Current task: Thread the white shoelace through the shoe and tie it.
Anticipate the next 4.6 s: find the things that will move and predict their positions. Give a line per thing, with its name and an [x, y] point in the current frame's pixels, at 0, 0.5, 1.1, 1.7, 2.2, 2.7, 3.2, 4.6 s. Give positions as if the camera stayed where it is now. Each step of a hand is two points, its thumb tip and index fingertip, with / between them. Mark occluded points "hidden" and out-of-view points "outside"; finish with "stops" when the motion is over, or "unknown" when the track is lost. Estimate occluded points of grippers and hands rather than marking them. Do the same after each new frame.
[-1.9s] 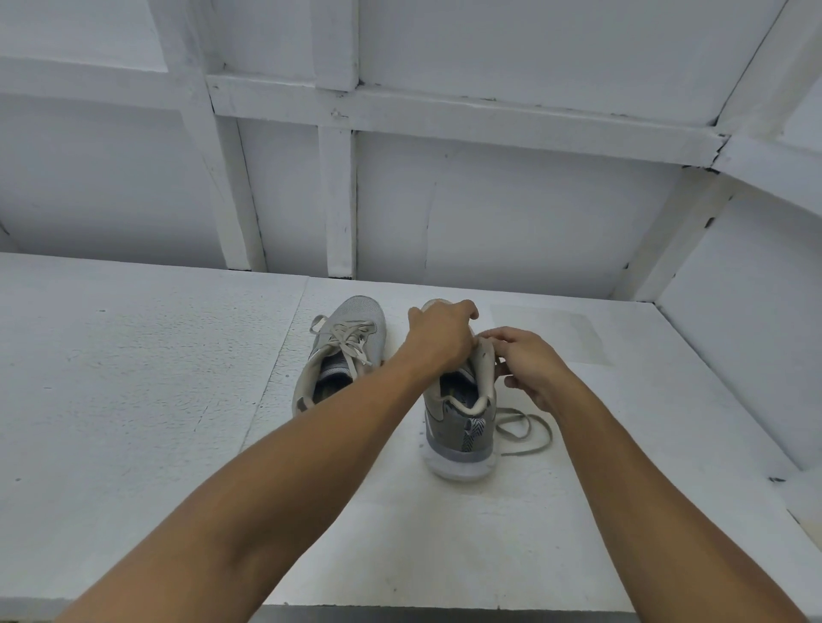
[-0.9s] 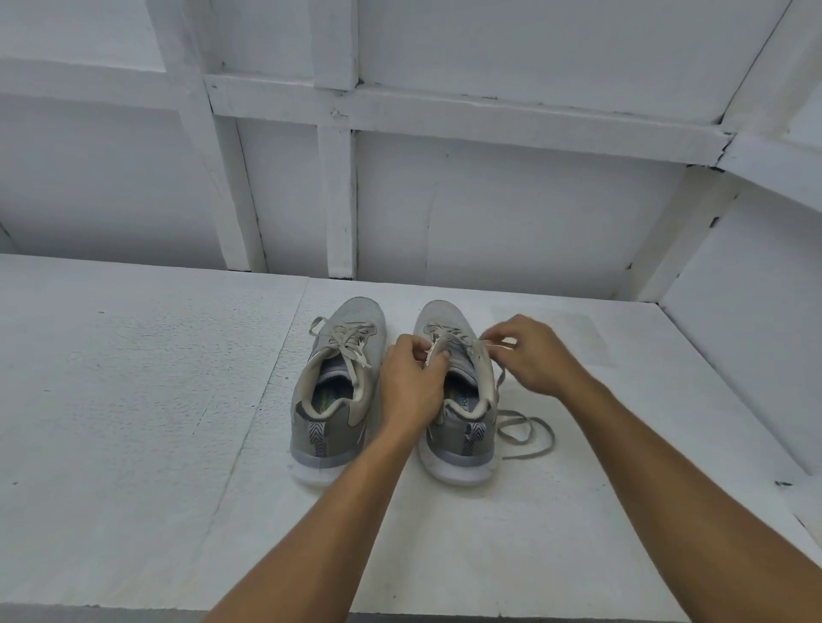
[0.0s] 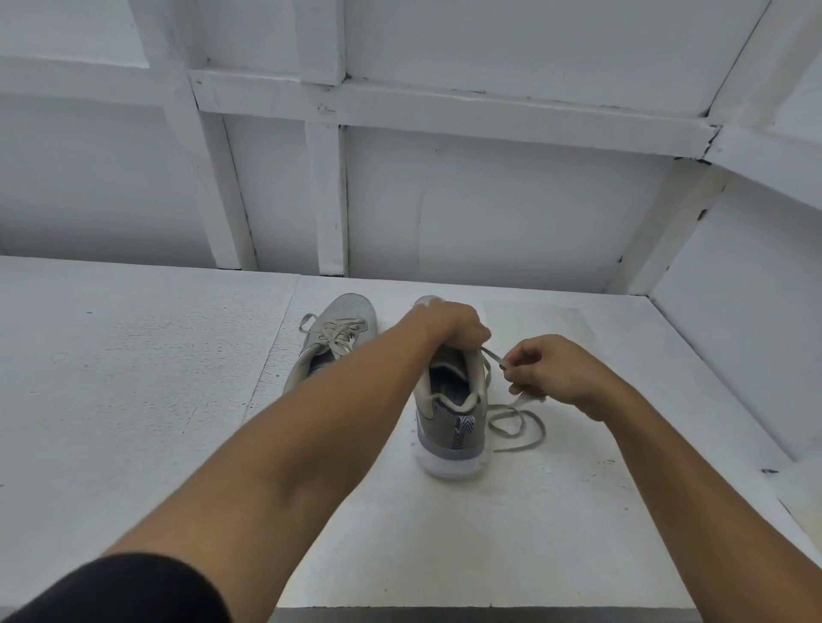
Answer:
white shoelace: [496, 362] [513, 338] [507, 363] [521, 364] [545, 337] [541, 356] [509, 371] [424, 338]
left hand: [478, 326]/[464, 336] [512, 311]/[500, 320] [513, 347]/[510, 351] [519, 373]/[519, 365] [518, 406]/[498, 414] [437, 332]/[431, 319] [421, 327]/[430, 336] [401, 340]/[418, 353]
right hand: [508, 373]/[503, 372] [501, 340]/[505, 331] [540, 300]/[539, 311] [520, 349]/[513, 350] [581, 222]/[571, 235] [549, 252]/[536, 247] [465, 292]/[461, 305] [433, 333]/[427, 332]

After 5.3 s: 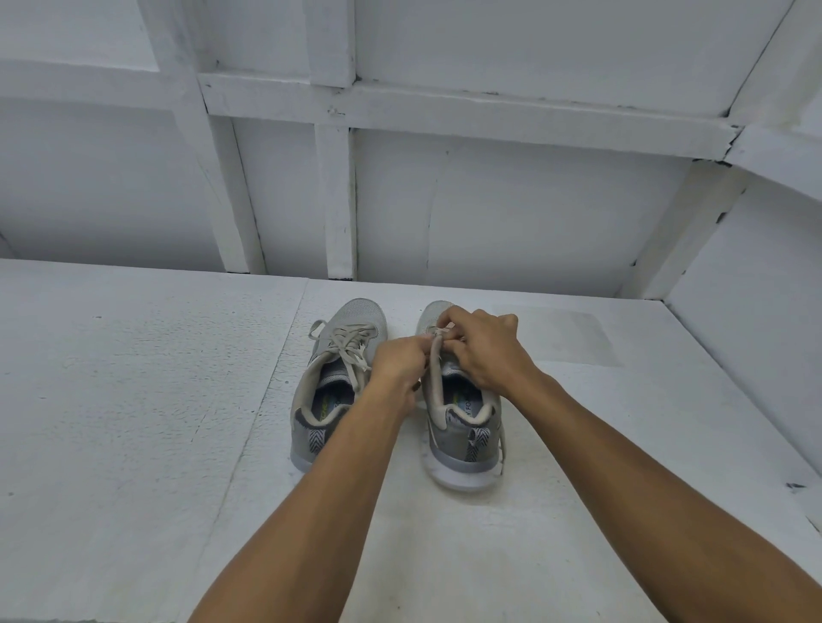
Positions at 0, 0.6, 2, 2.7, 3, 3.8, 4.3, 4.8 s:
white shoelace: [437, 334] [403, 307] [434, 330] [468, 344] [474, 347] [478, 349] [410, 333] [491, 344]
left hand: [441, 344]/[449, 341] [383, 217]/[396, 216] [415, 287]/[415, 285] [459, 338]/[467, 334] [465, 341]/[473, 338] [473, 338]/[476, 337] [472, 332]/[479, 323] [451, 342]/[447, 325]
right hand: [450, 329]/[441, 322] [475, 365]/[503, 354] [480, 364]/[488, 370] [498, 342]/[493, 376] [500, 345]/[500, 381] [500, 348]/[502, 382] [492, 343]/[495, 383] [521, 329]/[510, 336]

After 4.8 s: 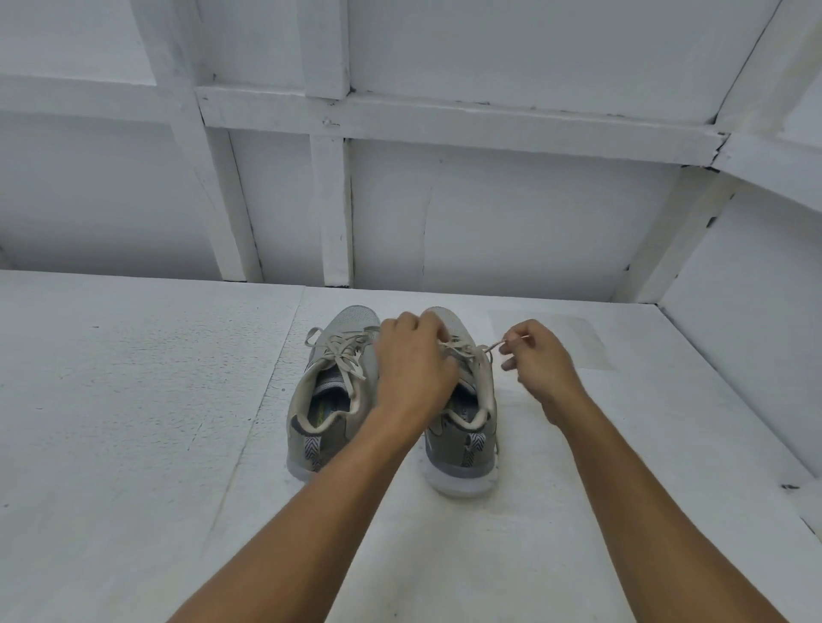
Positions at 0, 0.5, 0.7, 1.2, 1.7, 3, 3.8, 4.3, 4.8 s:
white shoelace: [485, 349] [478, 350] [495, 343] [531, 325] [523, 344] [511, 317] [502, 353] [443, 344] [439, 348]
left hand: [446, 347]/[442, 331] [437, 349]/[433, 351] [436, 350]/[433, 353] [436, 350]/[431, 354] [483, 339]/[467, 342] [516, 309]/[504, 321] [443, 334]/[440, 329] [437, 347]/[430, 351] [418, 355]/[434, 353]
right hand: [515, 334]/[504, 341] [485, 355]/[484, 356] [518, 325]/[504, 332] [600, 292]/[601, 287] [552, 335]/[535, 339] [529, 293]/[514, 315] [519, 297]/[508, 294] [456, 346]/[453, 348] [448, 354]/[441, 355]

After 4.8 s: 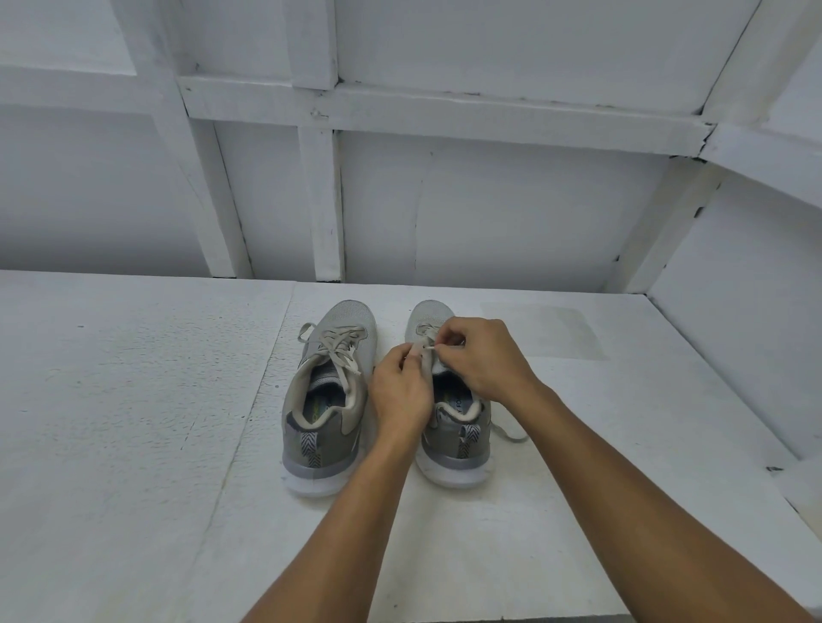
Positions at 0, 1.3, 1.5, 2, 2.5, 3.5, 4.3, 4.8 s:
white shoelace: [433, 342] [430, 336] [403, 324] [437, 337] [466, 345] [473, 353] [490, 353] [504, 364]
left hand: [413, 349]/[428, 347] [403, 324]/[410, 329] [332, 271]/[345, 273] [408, 310]/[424, 302] [449, 337]/[465, 325] [468, 342]/[464, 332] [452, 360]/[464, 330] [482, 343]/[480, 329]
right hand: [443, 347]/[435, 349] [436, 344]/[441, 324] [468, 364]/[496, 334] [477, 351]/[474, 365] [484, 351]/[485, 382] [483, 347]/[480, 376] [522, 350]/[509, 350] [527, 346]/[528, 347]

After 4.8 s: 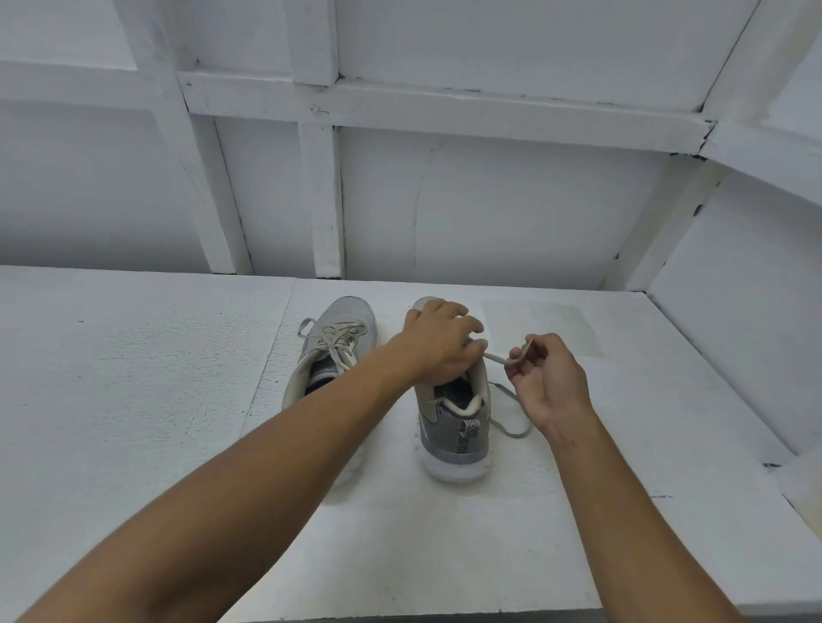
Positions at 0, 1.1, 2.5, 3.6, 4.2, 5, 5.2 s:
white shoelace: [503, 360] [508, 362] [501, 376] [442, 343] [433, 338] stops
left hand: [481, 339]/[479, 325] [513, 343]/[508, 347] [430, 340]/[429, 344] [425, 338]/[427, 354] [417, 341]/[424, 360] stops
right hand: [526, 342]/[527, 343] [523, 328]/[514, 333] [513, 283]/[510, 276] [451, 342]/[442, 338] [450, 352]/[439, 337] [442, 352]/[435, 339] [440, 350]/[435, 340]

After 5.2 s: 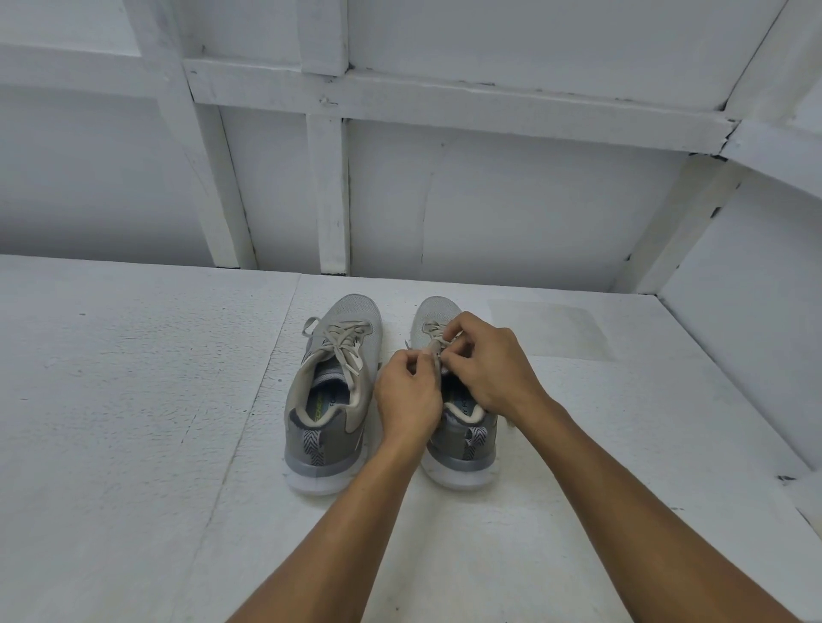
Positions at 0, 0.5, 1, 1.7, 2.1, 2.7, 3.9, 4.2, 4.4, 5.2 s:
left hand: [426, 343]/[434, 357] [411, 332]/[419, 342] [391, 263]/[405, 268] [414, 324]/[418, 303] [416, 329]/[407, 342] [398, 344]/[399, 349] [431, 315]/[436, 319] [429, 328]/[430, 318] [439, 330]/[440, 328] [422, 329]/[439, 331]
right hand: [448, 353]/[443, 342] [442, 354]/[448, 327] [524, 369]/[510, 358] [490, 362]/[483, 366] [492, 364]/[483, 369] [488, 362]/[482, 366] [468, 320]/[468, 327] [467, 323]/[468, 323] [469, 342]/[459, 337] [469, 336]/[461, 334]

